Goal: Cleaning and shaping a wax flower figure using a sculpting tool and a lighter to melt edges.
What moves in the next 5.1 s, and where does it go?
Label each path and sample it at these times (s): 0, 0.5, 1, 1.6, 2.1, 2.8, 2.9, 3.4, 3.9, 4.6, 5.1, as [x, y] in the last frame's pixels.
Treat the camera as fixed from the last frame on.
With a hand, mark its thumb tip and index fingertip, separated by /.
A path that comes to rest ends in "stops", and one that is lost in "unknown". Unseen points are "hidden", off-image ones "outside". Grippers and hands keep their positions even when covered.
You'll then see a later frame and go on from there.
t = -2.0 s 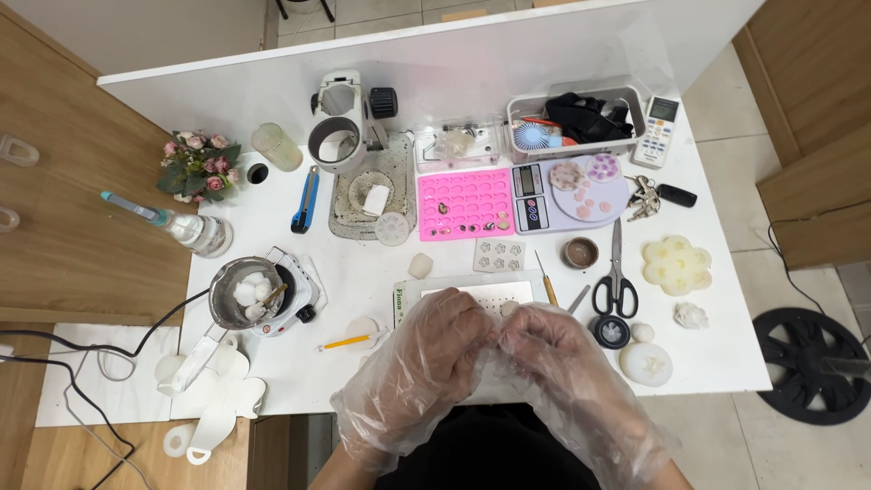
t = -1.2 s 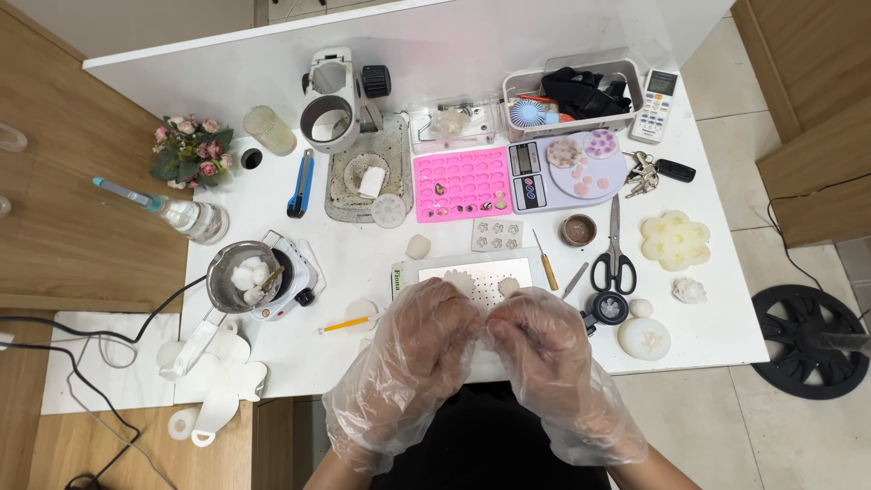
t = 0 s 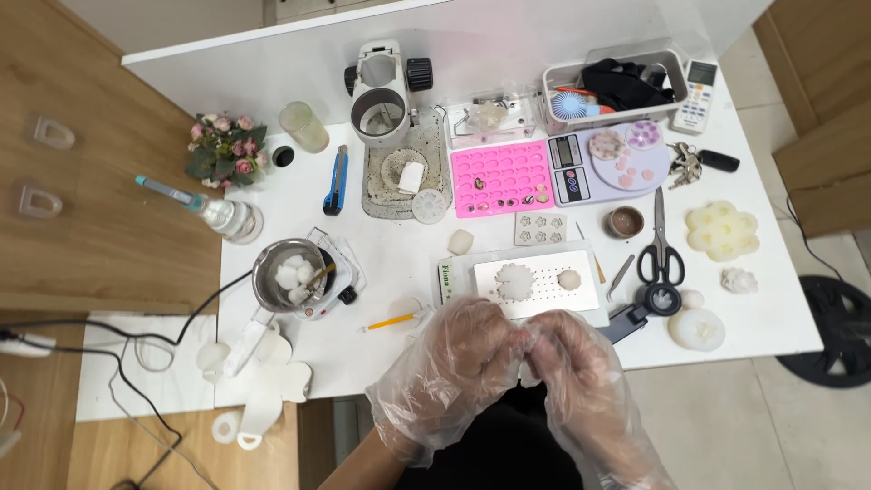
white wax flower figure: [514, 282] [514, 282] [531, 287] [514, 273] [456, 248] [404, 245] [415, 241] [437, 219] [447, 203] [448, 213] [436, 213]
wooden-handled sculpting needle: [596, 261] [596, 261] [596, 261] [596, 261] [596, 261] [596, 261] [596, 261] [564, 260] [489, 256] [453, 264] [409, 247]
thin white candle wick: [523, 331] [487, 366] [539, 350] [533, 308] [448, 313] hidden hidden hidden hidden hidden hidden
left hand: [521, 344]/[511, 338] [483, 356]/[469, 361] [524, 312]/[527, 255] [510, 303]/[509, 242] [427, 242]/[468, 246] [385, 220]/[415, 233] [393, 221]/[426, 230] [426, 231]/[428, 189] [429, 217]/[429, 168] [433, 234]/[426, 178] [426, 235]/[412, 177]
right hand: [532, 332]/[523, 347] [491, 376]/[489, 369] [559, 358]/[561, 353] [538, 318]/[543, 314] [446, 314]/[455, 316] [645, 252]/[654, 254] [636, 257]/[642, 260] [629, 250]/[643, 259] [521, 292]/[530, 267] [504, 307]/[513, 280] [481, 281]/[493, 266]

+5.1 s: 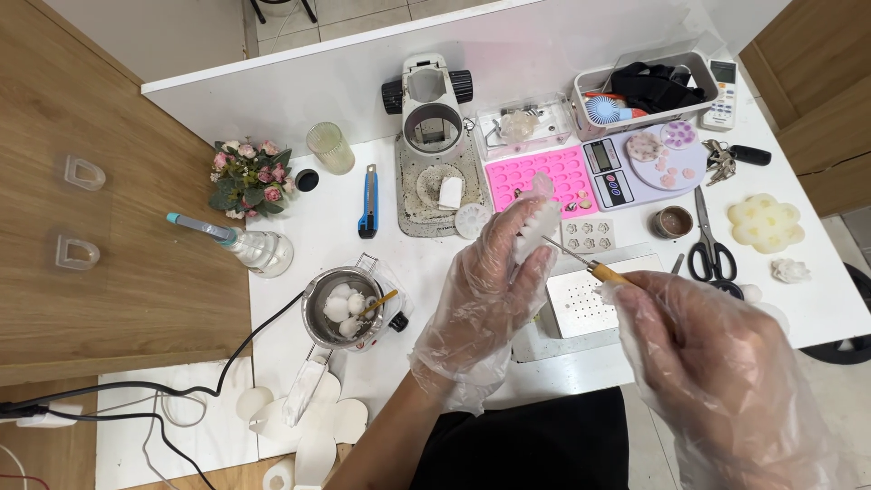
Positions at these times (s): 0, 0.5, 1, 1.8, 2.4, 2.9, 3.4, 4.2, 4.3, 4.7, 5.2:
white wax flower figure: [536, 230] [541, 224] [537, 217] [509, 198] [433, 239] [372, 267] [373, 267] [462, 249] [482, 247] [498, 243] [569, 274]
wooden-handled sculpting needle: [604, 274] [589, 267] [577, 265] [583, 277] [586, 299] [451, 264] [473, 255] stops
thin white candle wick: hidden hidden hidden hidden hidden hidden hidden [503, 270] [521, 271] [534, 273] hidden
left hand: [550, 255]/[536, 195] [545, 246]/[532, 191] [542, 238]/[535, 196] [514, 217]/[506, 181] [439, 253]/[435, 239] [370, 279]/[375, 261] [368, 274]/[373, 265] [446, 265]/[469, 245] [464, 265]/[483, 239] [482, 269]/[491, 233] [564, 277]/[562, 254]
right hand: [626, 299]/[627, 281] [600, 290]/[608, 273] [586, 288]/[588, 276] [598, 304]/[595, 292] [590, 308]/[596, 314] [472, 264]/[473, 258] [475, 314]/[480, 311] [535, 271]/[541, 266] [554, 274]/[556, 267] [577, 282]/[582, 278] [682, 256]/[681, 258]

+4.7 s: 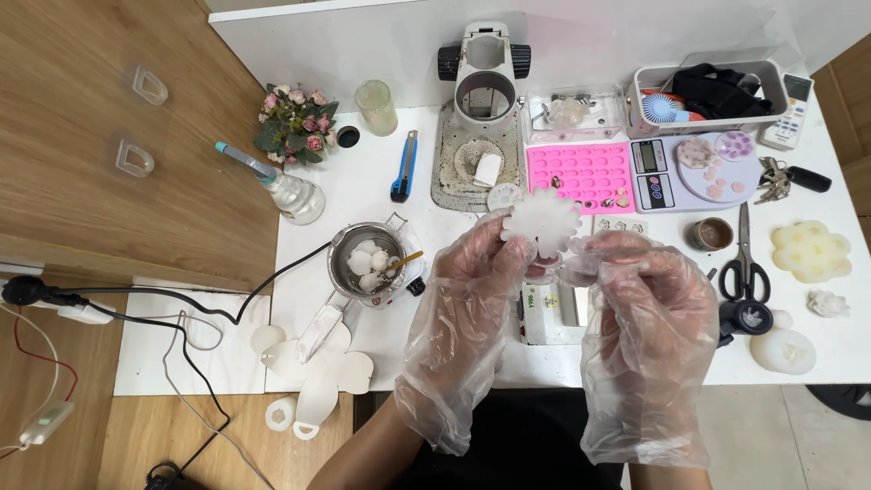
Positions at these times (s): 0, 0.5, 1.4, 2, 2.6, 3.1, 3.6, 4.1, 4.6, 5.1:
white wax flower figure: [542, 222] [601, 273] [662, 304] stops
left hand: [524, 241]/[536, 210] [595, 273]/[595, 252] [727, 420]/[743, 345] [738, 355]/[720, 357] [782, 166]/[765, 120] [820, 244]/[810, 265] [716, 183]/[755, 169] [735, 234]/[719, 163] [688, 247]/[704, 201] [477, 157]/[526, 105]
right hand: [619, 271]/[624, 269] [734, 264]/[734, 265] [837, 254]/[752, 198] outside/[740, 91] outside/[726, 154] outside/[725, 174] outside/[793, 189] outside outside/[854, 189] [485, 357]/[517, 336]

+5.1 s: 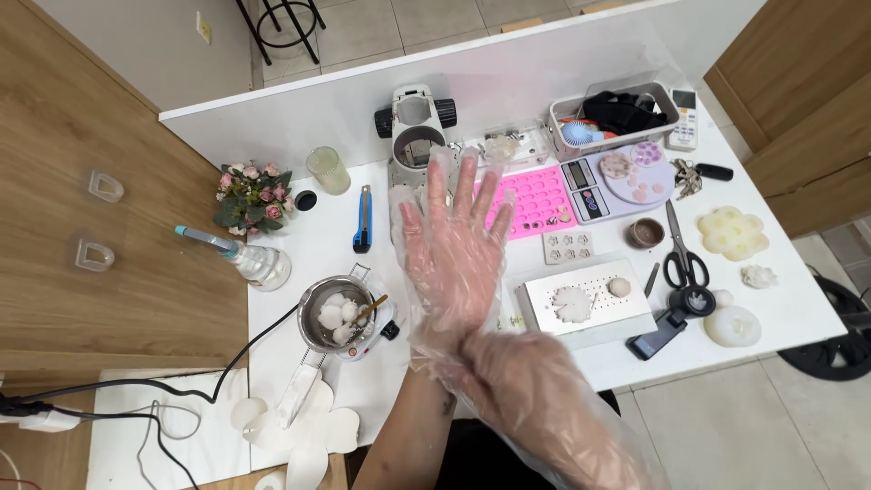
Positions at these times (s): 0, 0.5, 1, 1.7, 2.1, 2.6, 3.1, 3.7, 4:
white wax flower figure: [572, 304] [572, 304] [572, 304] [583, 312] [558, 305] [534, 285] [551, 274] [565, 273] [564, 269]
left hand: [399, 207]/[438, 155] [373, 217]/[456, 160] [446, 240]/[489, 205] [592, 337]/[592, 278] [565, 327]/[558, 284] [520, 277]/[531, 270] [534, 285]/[543, 256] [550, 290]/[553, 255] [549, 290]/[553, 251]
right hand: [444, 385]/[472, 359] [465, 396]/[469, 384] [451, 240]/[438, 245] [634, 339]/[637, 333] [594, 301]/[611, 311] [613, 289]/[610, 298] [585, 296]/[592, 290] [583, 306]/[599, 302] [580, 308]/[594, 302]

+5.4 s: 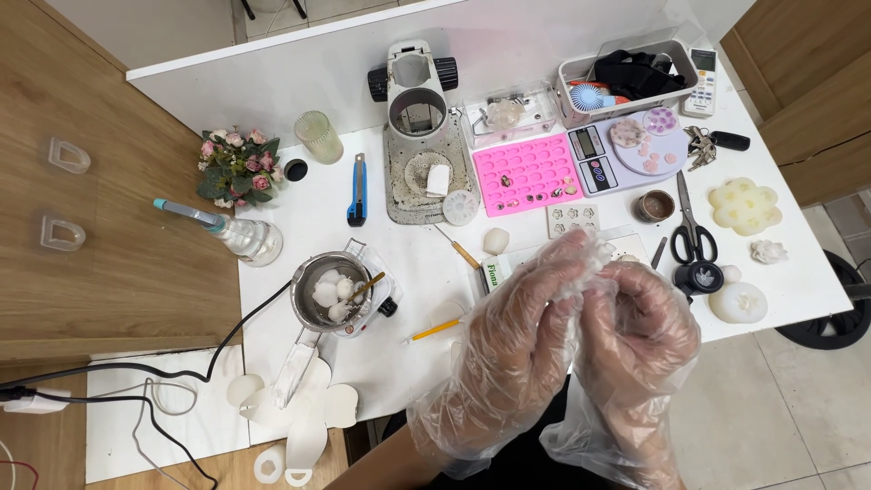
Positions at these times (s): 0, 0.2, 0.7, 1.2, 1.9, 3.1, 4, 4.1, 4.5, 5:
white wax flower figure: [588, 265] [598, 271] [610, 322] [548, 252] [391, 257] [477, 216] [503, 223] [507, 225] [513, 228] [515, 225]
wooden-handled sculpting needle: [461, 250] [461, 250] [461, 250] [461, 250] [461, 250] [590, 272] [599, 287] [604, 289] [594, 307] [626, 340]
left hand: [569, 296]/[573, 267] [581, 310]/[583, 279] [601, 361]/[624, 341] [525, 266]/[536, 235] [366, 266]/[378, 259] [444, 222]/[464, 205] [478, 234]/[491, 213] [480, 237]/[491, 215] [492, 246]/[497, 219] [500, 244]/[504, 220]
right hand: [594, 289]/[602, 274] [604, 289]/[602, 272] [626, 318]/[601, 279] [567, 312]/[571, 275] [484, 255]/[487, 256] [641, 282]/[609, 285] [625, 302]/[623, 289] [637, 304]/[632, 289] [605, 313]/[607, 291] [654, 351]/[651, 328]

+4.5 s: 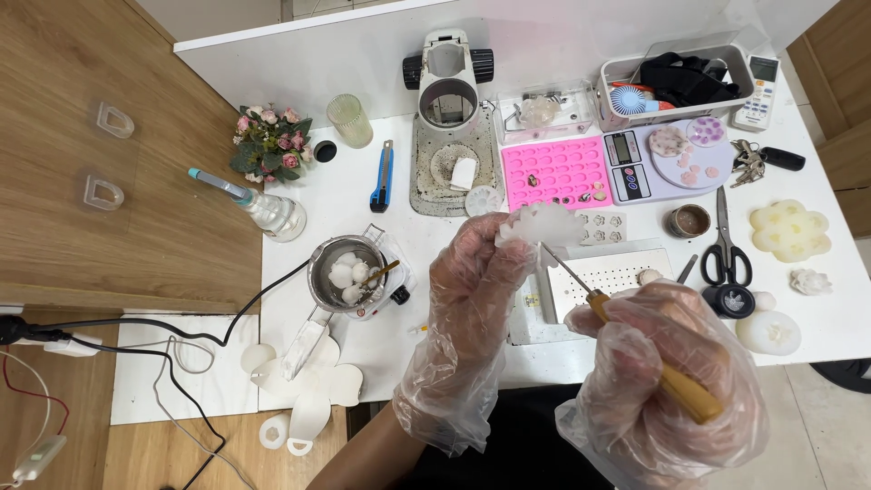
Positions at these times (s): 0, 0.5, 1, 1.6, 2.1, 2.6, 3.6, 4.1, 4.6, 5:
white wax flower figure: [540, 230] [543, 227] [541, 238] [535, 246] [530, 249] [528, 248] [524, 244] [521, 247] [529, 263] [532, 269]
wooden-handled sculpting needle: [619, 321] [654, 362] [645, 354] [629, 379] [616, 382] [602, 374] [576, 355] [580, 354] [635, 374] [650, 300]
left hand: [516, 247]/[525, 219] [526, 246]/[532, 220] [520, 256]/[522, 226] [519, 272]/[514, 241] [521, 272]/[513, 245] [517, 272]/[508, 243] [513, 267]/[508, 239] [513, 264]/[504, 236] [494, 278]/[505, 266] [506, 294]/[499, 285]
right hand: [630, 329]/[635, 305] [681, 375]/[679, 350] [684, 382]/[661, 342] [646, 380]/[633, 368] [635, 382]/[626, 375] [623, 372]/[625, 354] [590, 359]/[596, 341] [592, 367]/[596, 340] [667, 404]/[662, 399] [639, 292]/[643, 276]

